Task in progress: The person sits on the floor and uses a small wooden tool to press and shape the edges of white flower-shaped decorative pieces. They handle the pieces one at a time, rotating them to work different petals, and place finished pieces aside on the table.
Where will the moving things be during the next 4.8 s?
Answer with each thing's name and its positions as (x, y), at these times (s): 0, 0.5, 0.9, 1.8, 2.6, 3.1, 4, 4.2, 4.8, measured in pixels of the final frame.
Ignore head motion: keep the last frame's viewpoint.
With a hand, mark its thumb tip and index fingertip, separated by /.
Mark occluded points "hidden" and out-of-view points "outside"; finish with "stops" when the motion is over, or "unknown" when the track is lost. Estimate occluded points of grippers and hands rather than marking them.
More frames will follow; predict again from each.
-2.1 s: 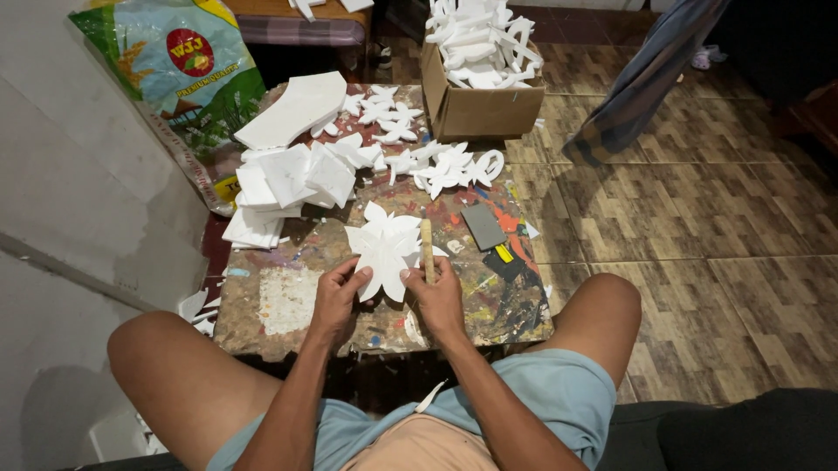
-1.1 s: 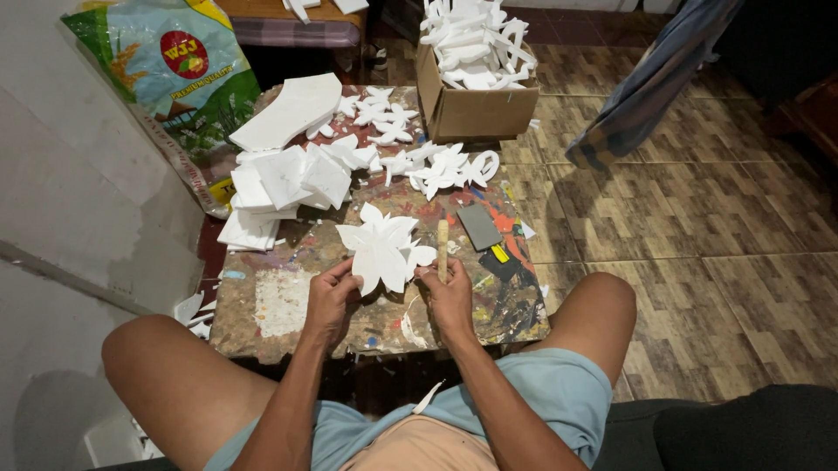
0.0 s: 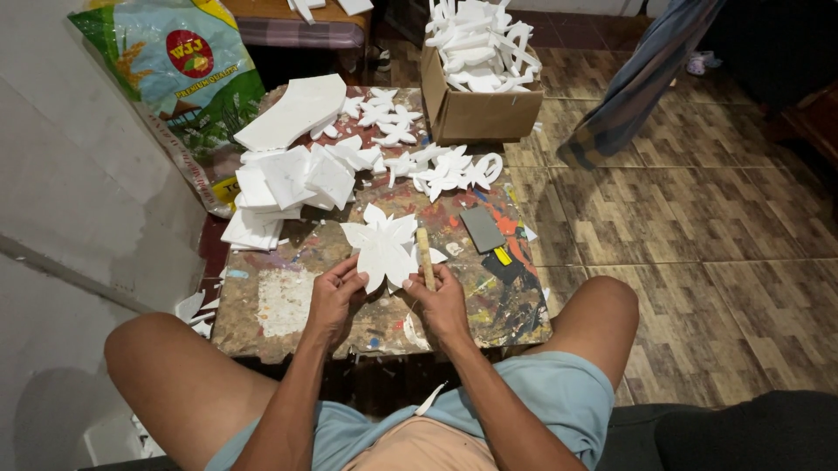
wooden-handled craft knife: (424, 258) (462, 248) (453, 248) (444, 245) (454, 242) (394, 274) (383, 276) stops
white foam butterfly cutout: (381, 253) (423, 233) (416, 229) (396, 261) (395, 244) (383, 239) stops
left hand: (367, 273)/(364, 255) (360, 262)/(359, 253) (404, 253)/(385, 234) (370, 254)/(374, 203) (378, 267)/(374, 250) (369, 264)/(364, 248) stops
right hand: (406, 280)/(423, 270) (439, 264)/(450, 261) (428, 268)/(440, 264) (419, 261)/(431, 251) (440, 264)/(440, 265) (399, 303)/(399, 282) (394, 303)/(393, 279) stops

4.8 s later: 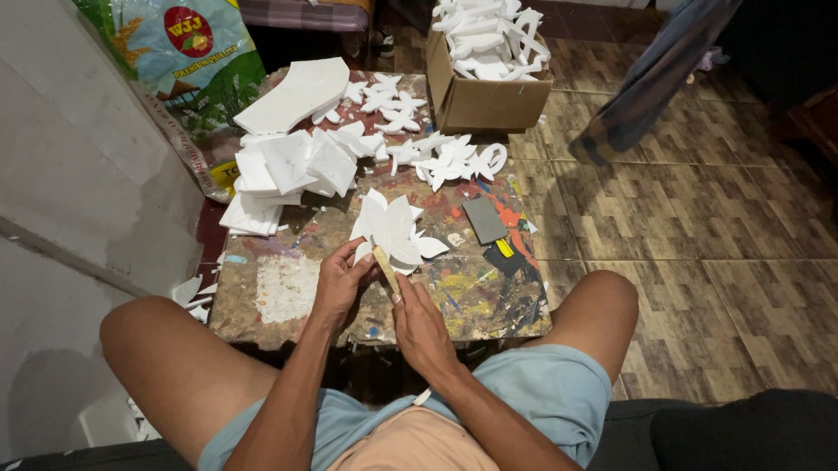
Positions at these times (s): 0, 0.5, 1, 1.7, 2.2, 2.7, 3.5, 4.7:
wooden-handled craft knife: (386, 270) (387, 271) (388, 269) (404, 259) (396, 262) stops
right hand: (399, 299)/(396, 273) (403, 300)/(400, 271) (401, 303)/(401, 275) (420, 287)/(415, 264) (412, 285)/(406, 270) (411, 290)/(405, 273) (414, 288)/(407, 271) (418, 293)/(410, 275)

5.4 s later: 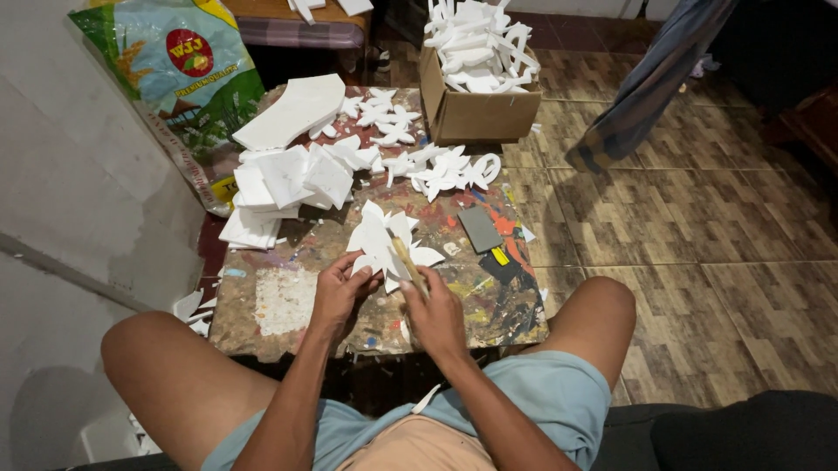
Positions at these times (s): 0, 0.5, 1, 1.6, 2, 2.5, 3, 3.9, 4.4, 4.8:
wooden-handled craft knife: (407, 263) (371, 245) (427, 220) (423, 244) (420, 246) (421, 246) (403, 270) (393, 273) stops
white foam butterfly cutout: (380, 243) (382, 236) (385, 242) (385, 252) (386, 257) (387, 261) (362, 249) stops
left hand: (368, 268)/(365, 253) (370, 269)/(367, 257) (368, 267)/(365, 252) (371, 271)/(368, 255) (348, 259)/(361, 263) (370, 264)/(373, 264) (358, 260)/(356, 262) stops
right hand: (396, 287)/(403, 273) (377, 270)/(375, 261) (416, 252)/(409, 255) (405, 268)/(413, 264) (405, 271)/(410, 262) (405, 271)/(410, 259) (412, 303)/(410, 284) (406, 305)/(403, 281) stops

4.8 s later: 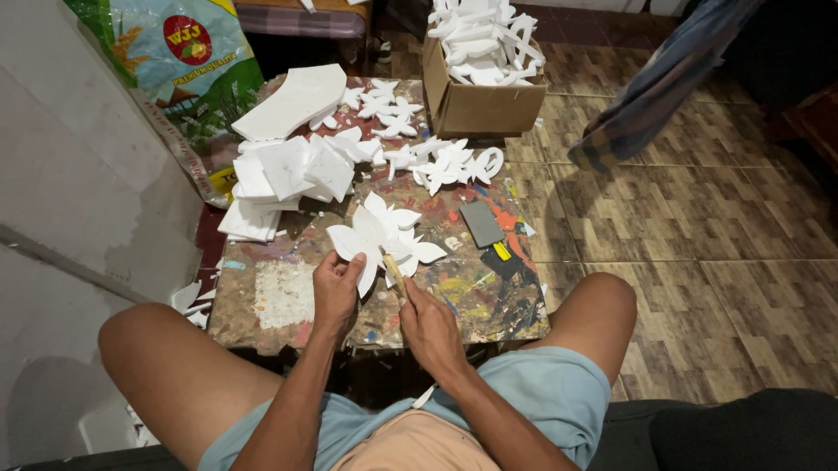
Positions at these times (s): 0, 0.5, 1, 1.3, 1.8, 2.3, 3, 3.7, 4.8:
wooden-handled craft knife: (394, 272) (394, 273) (398, 266) (396, 270) (397, 274) (411, 249) (408, 238) (436, 238) (493, 236)
white foam butterfly cutout: (361, 243) (362, 244) (361, 244) (362, 243) (363, 244) (372, 251) (374, 250) (391, 253) (443, 237)
left hand: (366, 251)/(359, 257) (365, 255)/(360, 260) (364, 255)/(359, 259) (366, 254)/(360, 259) (363, 257)/(357, 261) (368, 259)/(362, 258) (367, 267)/(367, 252) (375, 269)/(370, 255) (358, 255)/(357, 251)
right hand: (406, 306)/(407, 279) (407, 306)/(407, 280) (405, 300)/(403, 274) (409, 301)/(407, 276) (407, 310)/(404, 281) (403, 274)/(416, 252) (394, 259)/(411, 241) (423, 255)/(427, 257) (473, 251)/(479, 259)

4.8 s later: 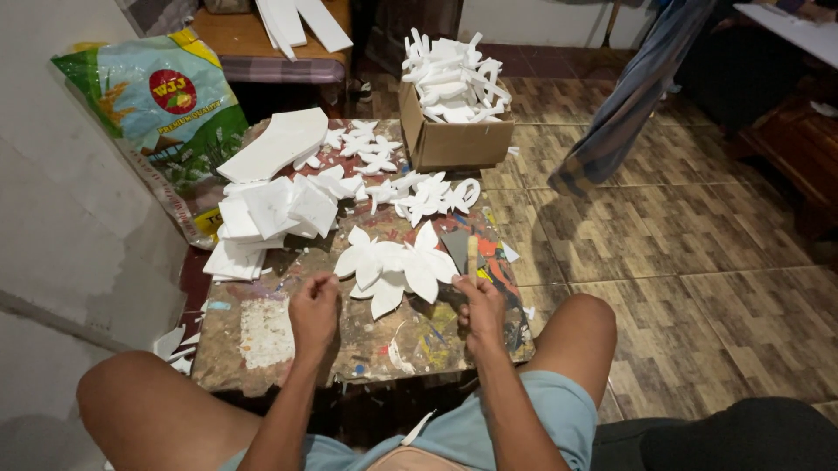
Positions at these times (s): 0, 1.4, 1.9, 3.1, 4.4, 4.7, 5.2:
wooden-handled craft knife: (473, 260) (439, 250) (466, 230) (519, 247) (426, 260) (421, 265) (410, 283)
white foam butterfly cutout: (426, 263) (396, 244) (425, 216) (478, 245) stops
white foam butterfly cutout: (364, 258) (403, 228) (427, 206) (486, 243) stops
white foam butterfly cutout: (389, 284) (389, 284) (394, 277) (379, 263) (383, 254) (378, 262) (359, 267)
left hand: (344, 285)/(343, 282) (377, 267)/(370, 261) (398, 290)/(363, 263) (370, 275)/(351, 267) (383, 275)/(373, 262) (370, 274)/(365, 267) (359, 278)/(356, 271)
right hand: (455, 275)/(461, 283) (419, 267)/(428, 275) (441, 239)/(449, 245) (500, 266)/(506, 269) (395, 280)/(412, 275) (401, 288)/(415, 280) (413, 306)/(410, 297)

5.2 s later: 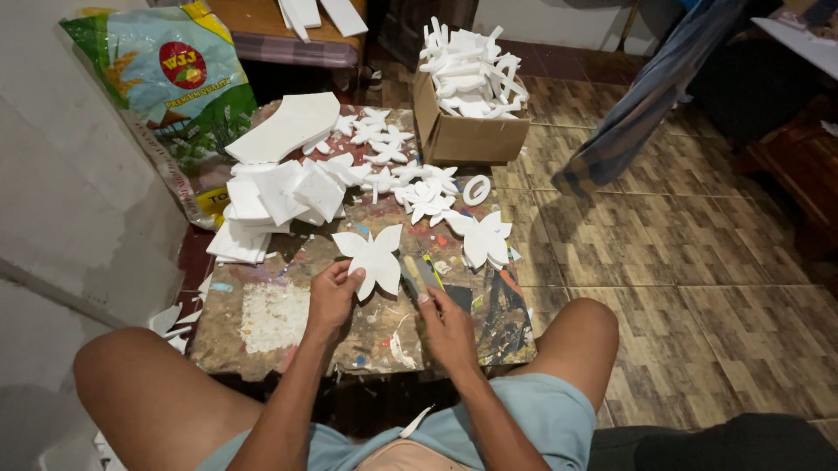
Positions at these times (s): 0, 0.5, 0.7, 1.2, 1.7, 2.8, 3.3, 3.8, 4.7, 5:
wooden-handled craft knife: (416, 277) (404, 282) stops

